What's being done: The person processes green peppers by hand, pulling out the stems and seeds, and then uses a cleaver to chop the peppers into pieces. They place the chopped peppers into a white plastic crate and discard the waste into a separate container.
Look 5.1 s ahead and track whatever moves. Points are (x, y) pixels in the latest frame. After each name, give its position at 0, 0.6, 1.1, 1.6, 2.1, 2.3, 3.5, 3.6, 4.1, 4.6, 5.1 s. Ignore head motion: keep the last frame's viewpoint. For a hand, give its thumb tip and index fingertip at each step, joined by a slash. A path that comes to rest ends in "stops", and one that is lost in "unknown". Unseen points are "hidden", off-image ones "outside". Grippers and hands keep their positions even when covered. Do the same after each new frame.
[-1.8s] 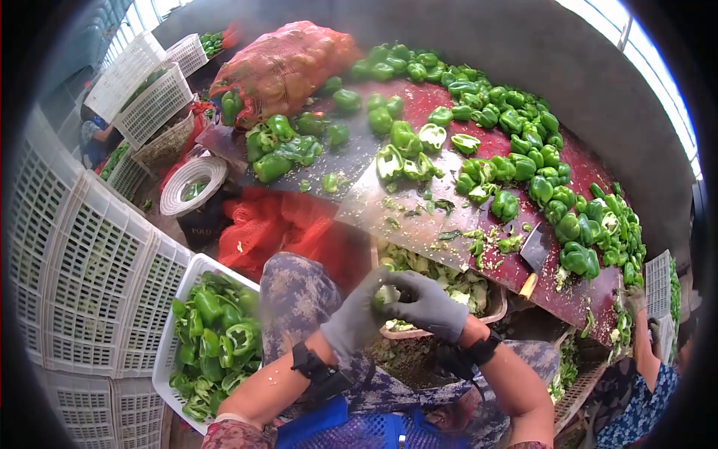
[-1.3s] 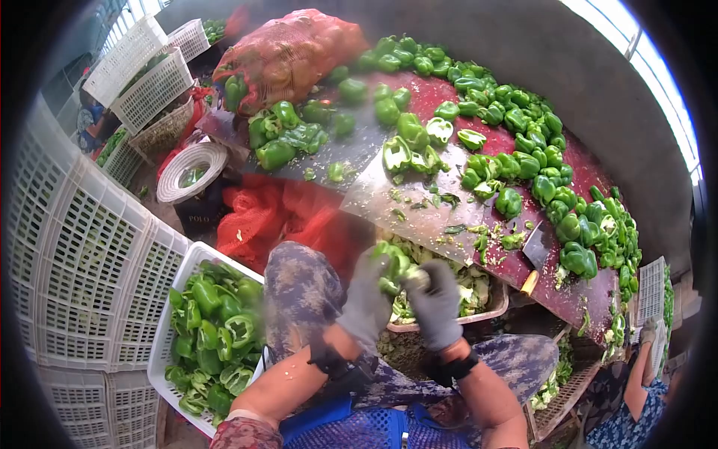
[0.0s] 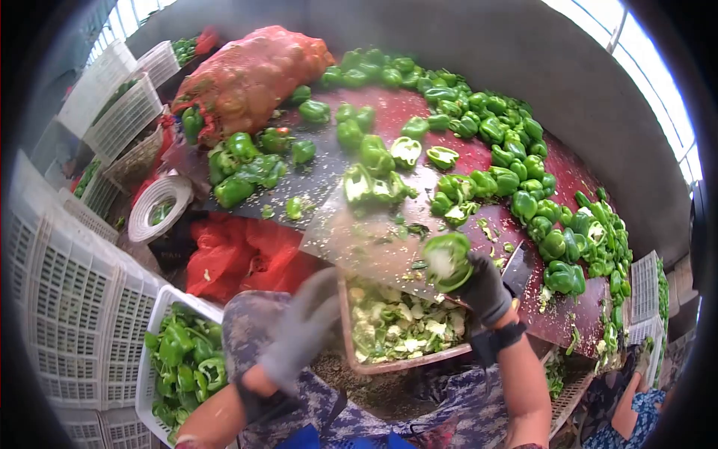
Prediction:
green pepper half: (447, 260) (340, 330) (317, 349) (326, 338) (297, 307) (183, 302) hidden hidden hidden hidden hidden
green pepper piece: (460, 212) (460, 212) (460, 212) (460, 212) (460, 212) (460, 212) (348, 329) (342, 334) (338, 330) (340, 334) (338, 336)
left hand: (338, 299)/(339, 273) (326, 323)/(338, 299) (322, 332)/(328, 305) (334, 326)/(335, 308) (295, 299)/(297, 279) (179, 296)/(170, 275) (338, 312)/(353, 300) (336, 324)/(350, 307) (325, 317)/(335, 312) (332, 327)/(343, 320) (336, 322)/(344, 314)
right hand: (469, 255)/(444, 249) (345, 355)/(355, 326) (330, 383)/(325, 345) (333, 364)/(343, 346) (406, 295)/(408, 293) (436, 235)/(441, 227) (336, 370)/(339, 356) (329, 373)/(338, 360) (362, 339)/(368, 332) (330, 346)/(332, 354) (337, 343)/(338, 348)

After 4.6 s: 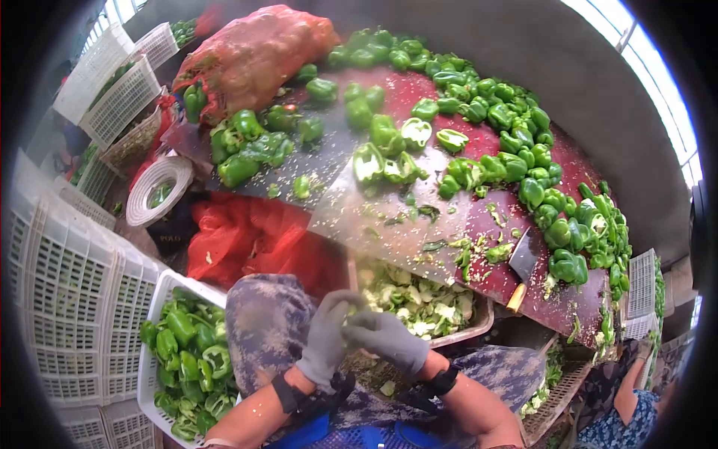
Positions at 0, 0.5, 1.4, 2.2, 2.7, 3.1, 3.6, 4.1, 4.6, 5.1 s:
green pepper piece: (350, 318) (347, 319) (343, 322) (371, 324) (201, 319) hidden hidden hidden hidden hidden
green pepper half: (368, 164) (368, 164) (368, 164) (368, 164) (367, 163) (372, 209) (369, 312) (258, 318) (182, 323) (182, 323)
left hand: (349, 311)/(359, 304) (351, 305)/(359, 297) (328, 291)/(341, 285) (356, 313)/(355, 300) (183, 286)/(183, 267) (219, 326)/(187, 288) (365, 324)/(364, 305) (215, 318)/(216, 297) (161, 317)/(142, 310) (166, 380)/(159, 371)
right hand: (346, 331)/(347, 340) (352, 328)/(352, 333) (341, 333)/(347, 328) (366, 301)/(373, 303) (367, 180)/(372, 160) (367, 232)/(368, 212) (356, 369)/(358, 352) (432, 309)/(446, 288) (400, 306)/(408, 288) (413, 178)/(408, 160)

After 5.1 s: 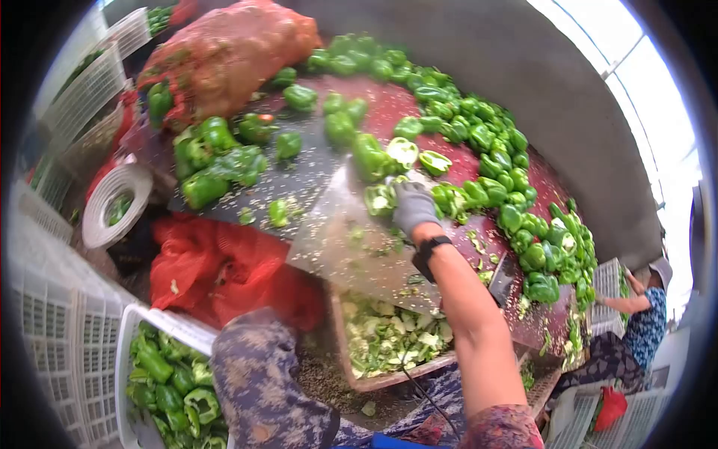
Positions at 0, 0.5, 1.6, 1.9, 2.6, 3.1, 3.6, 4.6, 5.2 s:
green pepper piece: (399, 189) (389, 257) (325, 355) (157, 365) hidden hidden hidden hidden hidden
green pepper piece: (379, 200) (379, 200) (379, 200) (377, 199) (348, 312) (338, 340) (150, 356) hidden hidden
large split green pepper: (371, 157) (371, 157) (371, 157) (371, 157) (371, 157) (371, 157) (366, 155) (396, 267) (436, 244)
long green pepper half: hidden hidden hidden hidden hidden hidden hidden (377, 287) (364, 282)
left hand: (145, 418)/(135, 408) (232, 360)/(216, 317) (320, 347)/(314, 313) (156, 379)/(133, 355) (339, 307)/(341, 288) (341, 337)/(344, 316) (156, 378)/(140, 364) (375, 270)/(377, 272) (347, 277)/(340, 265)
right hand: (400, 207)/(395, 187) (385, 281)/(394, 259) (400, 348)/(409, 328) (384, 224)/(380, 210) (354, 343)/(350, 322) (392, 342)/(400, 333) (368, 162)/(380, 148) (383, 304)/(382, 296) (401, 273)/(407, 249)

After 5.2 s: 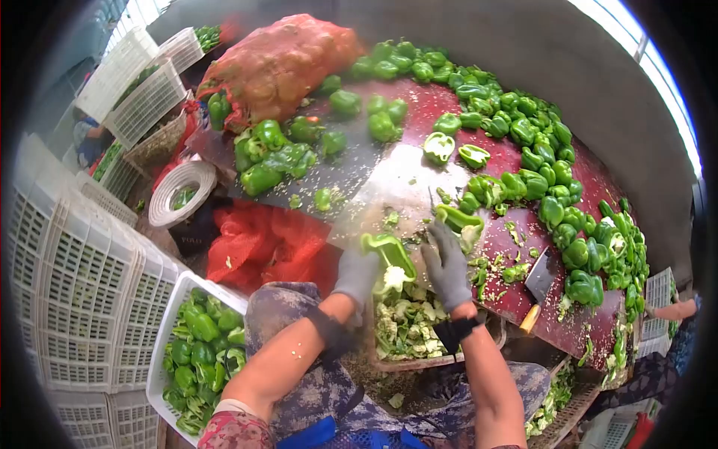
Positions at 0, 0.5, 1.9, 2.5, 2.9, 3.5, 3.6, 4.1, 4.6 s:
large split green pepper: (458, 223) (457, 223) (402, 261) (352, 323) (335, 303) hidden hidden hidden hidden
long green pepper half: (389, 258) (394, 271) hidden (182, 371) stops
split green pepper: (485, 190) (485, 190) (485, 190) (485, 190) (485, 190) (475, 187) (476, 185) (404, 250) (411, 253)
left hand: (372, 252)/(369, 242) (381, 270)/(379, 258) (287, 299)/(280, 262) (348, 292)/(360, 280) (330, 290)/(326, 265) (180, 334)/(157, 315) (186, 312)/(162, 291) (409, 256)/(407, 240) (400, 262)/(398, 247)
right hand: (422, 250)/(429, 228) (397, 322)/(392, 307) (400, 290)/(405, 270) (385, 331)/(399, 321) (439, 325)/(453, 315) (467, 193)/(476, 188) (469, 194)/(478, 186) (408, 273)/(412, 248) (392, 287)/(394, 267)

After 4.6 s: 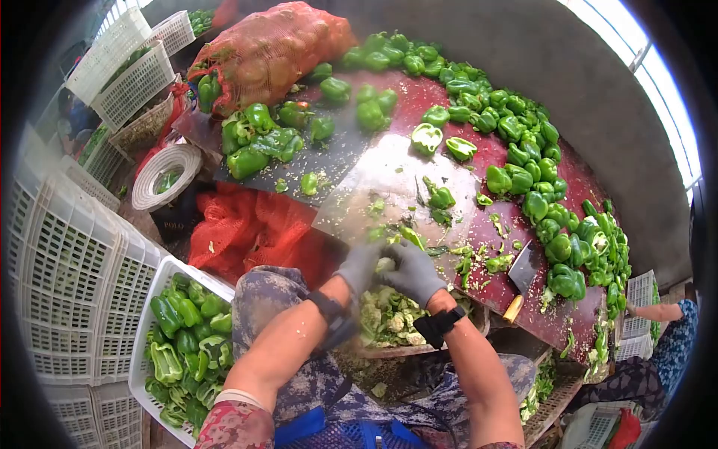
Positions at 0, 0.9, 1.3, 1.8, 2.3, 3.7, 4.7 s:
split green pepper: (397, 239) (382, 229) (380, 233) (385, 248) (359, 226) (161, 363) hidden
small green pepper piece: (441, 198) (441, 198) (441, 198) (441, 198) (441, 198) (380, 279) (405, 273)
left hand: (386, 249)/(384, 234) (361, 227)/(354, 218) (364, 232)/(359, 228) (384, 237)/(397, 238) (366, 220)/(370, 220) (369, 263)/(383, 267) (355, 275)/(357, 269)
right hand: (378, 272)/(381, 252) (406, 246)/(411, 222) (390, 255)/(396, 237) (396, 280)/(391, 257) (417, 244)/(423, 243) (383, 285)/(398, 266) (368, 300)/(375, 290)

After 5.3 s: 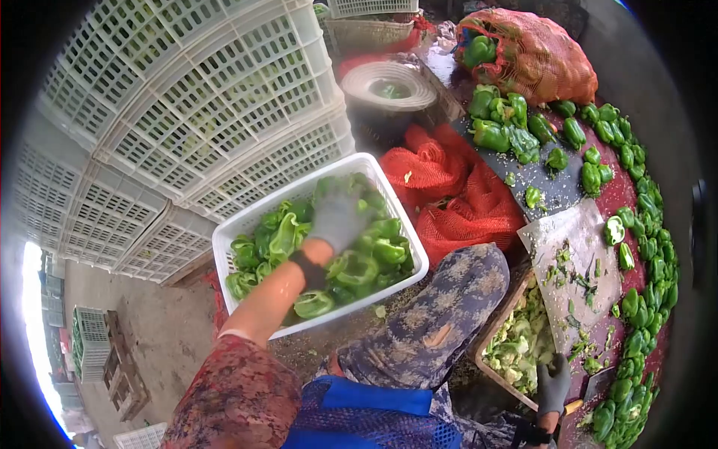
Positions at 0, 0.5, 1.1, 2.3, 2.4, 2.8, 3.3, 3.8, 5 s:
white plastic crate of pepper pieces: (319, 245) (319, 245) (319, 245) (310, 258) (308, 259) (304, 254) (317, 255) stops
green pepper half with white core: (614, 230) (614, 230) (614, 230) (614, 230) (614, 230) (614, 230) (614, 230) (614, 230) (608, 258)
left hand: (365, 210)/(358, 186) (284, 282)/(283, 254) (302, 219)/(299, 198) (221, 274)/(218, 276) (218, 274)/(215, 277) (228, 267)/(216, 258) (265, 255)/(253, 243) (366, 241)/(367, 211) (597, 236)/(598, 222)
right hand: (542, 366)/(557, 354) (527, 346)/(533, 336) (531, 285)/(539, 270) (387, 210)/(397, 218) (378, 207)/(389, 214) (357, 195)/(370, 171) (345, 243)/(334, 214) (495, 186)/(506, 169) (601, 261)/(604, 256)

